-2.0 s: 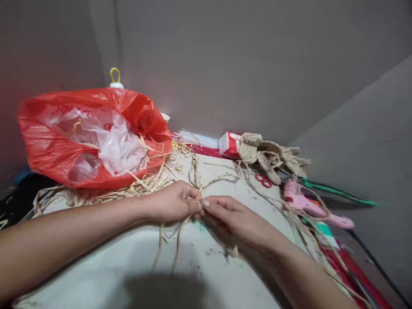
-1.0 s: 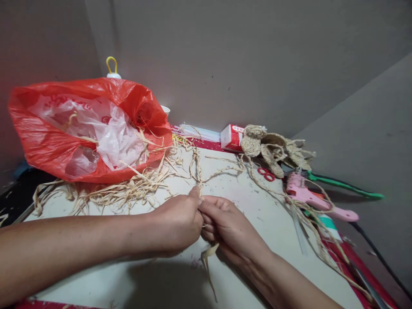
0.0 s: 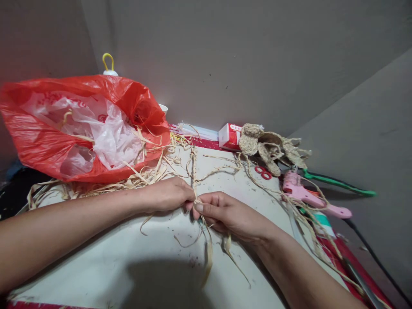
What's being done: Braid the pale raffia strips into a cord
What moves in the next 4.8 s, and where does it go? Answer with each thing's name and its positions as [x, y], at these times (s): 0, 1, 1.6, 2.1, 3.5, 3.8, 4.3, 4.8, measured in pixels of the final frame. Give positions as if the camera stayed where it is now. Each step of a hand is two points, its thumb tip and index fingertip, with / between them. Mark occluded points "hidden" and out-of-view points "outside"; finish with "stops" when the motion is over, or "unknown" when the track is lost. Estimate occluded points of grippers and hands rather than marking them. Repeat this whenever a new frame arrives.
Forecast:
braided raffia cord: [194, 183] [195, 182] [199, 183] [198, 177] [209, 183] [209, 183] [209, 182] [206, 181]
left hand: [196, 200]/[193, 215] [199, 200]/[193, 208] [206, 199]/[200, 210] [209, 206]/[206, 217] [153, 144]/[153, 149] [164, 131]/[160, 138] [164, 134]/[154, 144] [171, 133]/[175, 139]
right hand: [193, 205]/[196, 219] [194, 209]/[201, 228] [192, 285]/[205, 301] [195, 193]/[205, 211] [207, 196]/[225, 209] stops

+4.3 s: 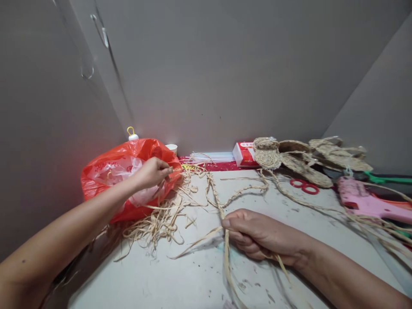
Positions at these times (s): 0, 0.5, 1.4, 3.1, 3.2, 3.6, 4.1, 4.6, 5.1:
left hand: [175, 172]/[169, 181] [175, 173]/[181, 176] [157, 204]/[153, 208] unknown

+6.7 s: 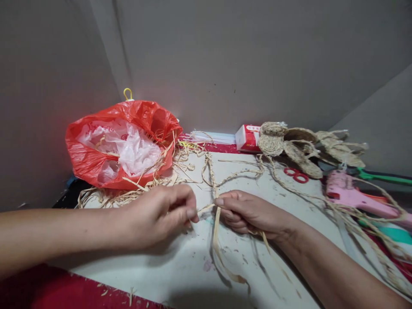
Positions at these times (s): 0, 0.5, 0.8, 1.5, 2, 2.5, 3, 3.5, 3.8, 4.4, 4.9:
braided raffia cord: [214, 187] [214, 185] [213, 184] [212, 186] [207, 186] [206, 186] [209, 185] [205, 187] stops
loose pale raffia strip: [193, 220] [195, 214] [192, 218] [187, 225] hidden hidden hidden hidden hidden hidden hidden
left hand: [196, 213]/[192, 222] [211, 198]/[210, 194] [213, 201]/[208, 200] [214, 202]/[210, 202] [206, 205]/[206, 205] [200, 212]/[205, 206] [205, 221]/[209, 214] [204, 205]/[208, 205] [208, 209]/[206, 219] [212, 209]/[208, 219] [208, 208]/[202, 217]
right hand: [213, 199]/[236, 217] [213, 199]/[235, 216] [213, 198]/[236, 217] [214, 202]/[231, 219] [206, 205]/[221, 220] [200, 203]/[219, 217] [199, 204]/[219, 217] [201, 204]/[207, 215] [202, 203]/[207, 217] [206, 210]/[207, 223] [206, 206]/[213, 220]

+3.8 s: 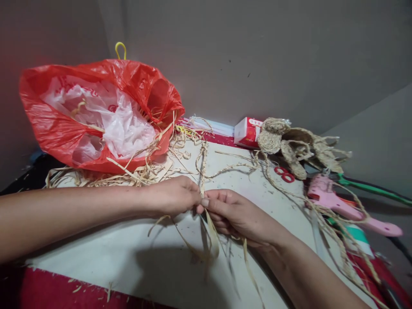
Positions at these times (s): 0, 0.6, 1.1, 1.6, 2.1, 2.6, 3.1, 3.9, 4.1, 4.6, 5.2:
left hand: [203, 202]/[201, 213] [209, 203]/[203, 213] [203, 201]/[196, 210] [203, 196]/[196, 208] [206, 198]/[199, 211] [205, 198]/[199, 210] [206, 205]/[202, 212] [200, 207]/[195, 221] [199, 217]/[202, 227] [191, 198]/[189, 203] [195, 201]/[197, 214]
right hand: [199, 197]/[201, 211] [200, 203]/[198, 216] [202, 199]/[207, 214] [194, 207]/[203, 227] [195, 218]/[190, 217] [213, 187]/[219, 204] [197, 195]/[210, 215] [196, 194]/[205, 214] [196, 195]/[213, 219] [194, 199]/[196, 211] [198, 202]/[198, 214]

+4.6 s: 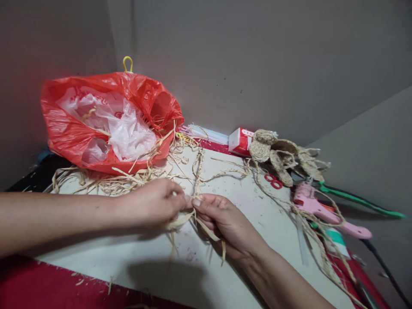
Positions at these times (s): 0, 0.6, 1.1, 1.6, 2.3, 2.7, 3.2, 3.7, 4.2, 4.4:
left hand: [190, 198]/[187, 203] [193, 201]/[194, 214] [199, 204]/[195, 215] [196, 204]/[191, 217] [198, 206]/[197, 217] [199, 204]/[196, 216] [196, 209]/[193, 221] [191, 218]/[185, 234] [190, 227]/[192, 228] [182, 199]/[182, 203]
right hand: [192, 199]/[193, 210] [196, 202]/[195, 213] [193, 206]/[190, 216] [192, 205]/[194, 224] [180, 247]/[175, 248] [207, 204]/[210, 226] [193, 203]/[205, 224] [188, 202]/[205, 225] [186, 204]/[195, 220] [188, 204]/[188, 215]

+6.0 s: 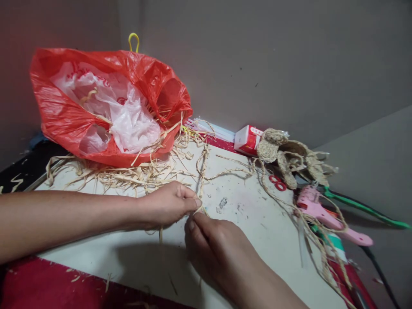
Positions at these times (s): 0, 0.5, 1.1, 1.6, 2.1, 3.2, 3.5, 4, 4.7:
left hand: [204, 204]/[187, 213] [205, 212]/[201, 222] [203, 213]/[203, 224] [202, 210]/[194, 219] [203, 225]/[202, 229] [196, 209]/[195, 226] [199, 209]/[190, 220] [201, 210]/[187, 218] [204, 214]/[201, 230]
right hand: [192, 230]/[198, 243] [187, 276]/[179, 265] [196, 200]/[202, 223] [199, 202]/[214, 223] [190, 200]/[197, 224] [195, 210]/[196, 228] [198, 214]/[211, 232] [188, 228]/[191, 239] [196, 197]/[198, 220]

